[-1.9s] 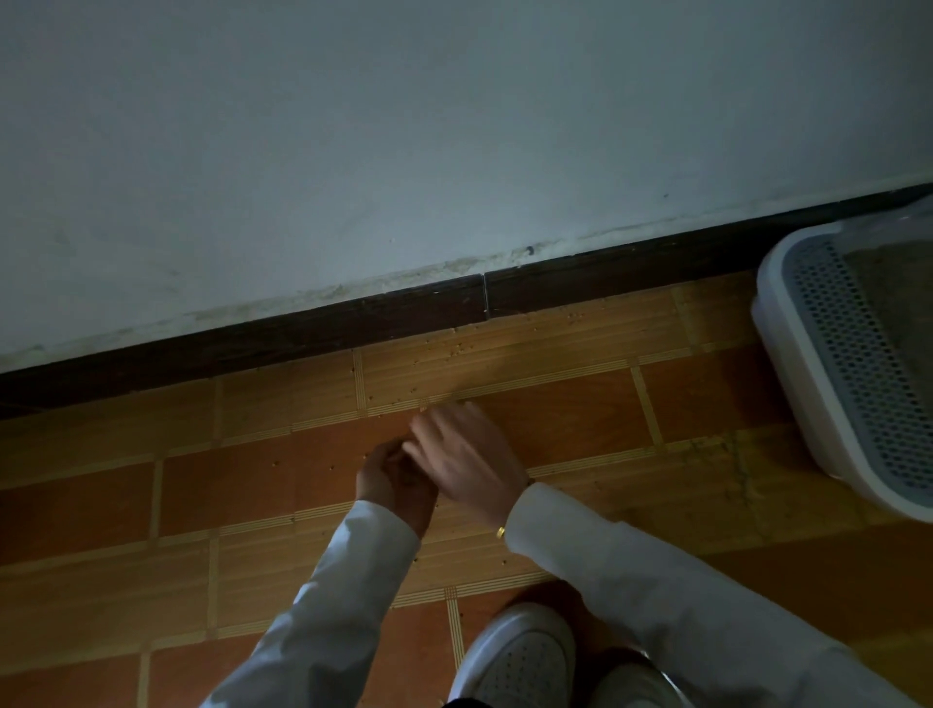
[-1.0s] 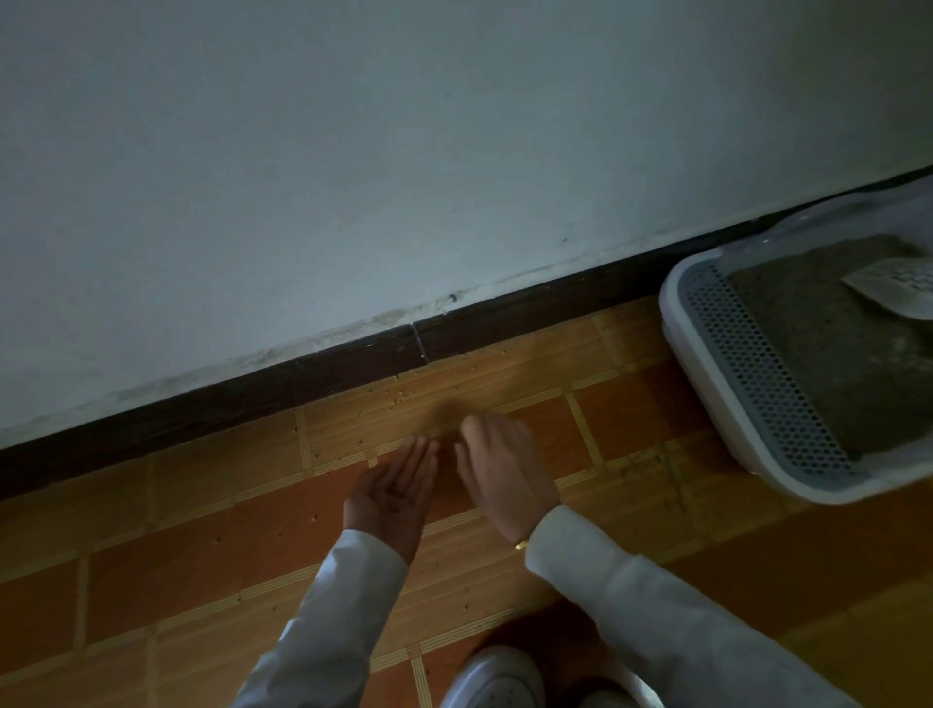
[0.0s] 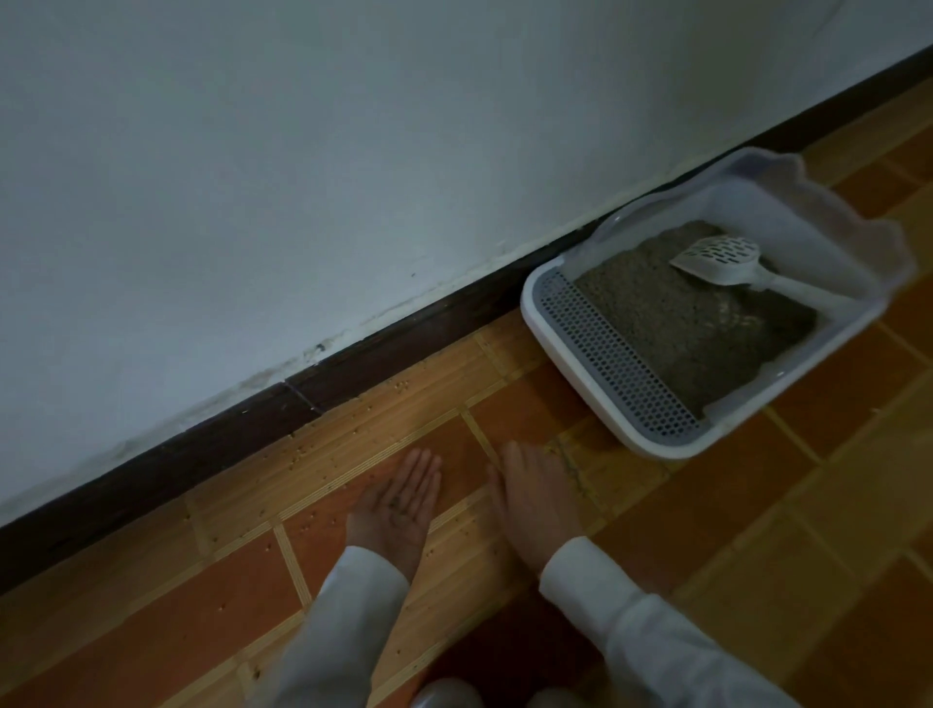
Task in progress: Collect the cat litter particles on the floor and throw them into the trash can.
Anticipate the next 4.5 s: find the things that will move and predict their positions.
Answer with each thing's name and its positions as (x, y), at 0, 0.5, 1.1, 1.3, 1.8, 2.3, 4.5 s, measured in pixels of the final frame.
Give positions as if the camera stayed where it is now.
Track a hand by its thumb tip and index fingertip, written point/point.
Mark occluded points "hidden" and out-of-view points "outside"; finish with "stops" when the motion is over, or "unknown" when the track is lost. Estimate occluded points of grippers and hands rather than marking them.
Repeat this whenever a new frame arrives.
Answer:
small handful of gray cat litter particles: (398, 514) (426, 515) (441, 519) (451, 524) (458, 516) (476, 527) hidden
left hand: (395, 480)/(427, 459) (426, 477)/(457, 462) (443, 482)/(473, 470) (452, 483)/(481, 472) (465, 481)/(491, 474) (478, 488)/(508, 480) unknown
right hand: (491, 464)/(497, 466) (527, 466)/(532, 477) (527, 509)/(531, 503) (489, 511)/(489, 501) (585, 498)/(595, 488) (520, 496)/(524, 499) (562, 389)/(537, 378)

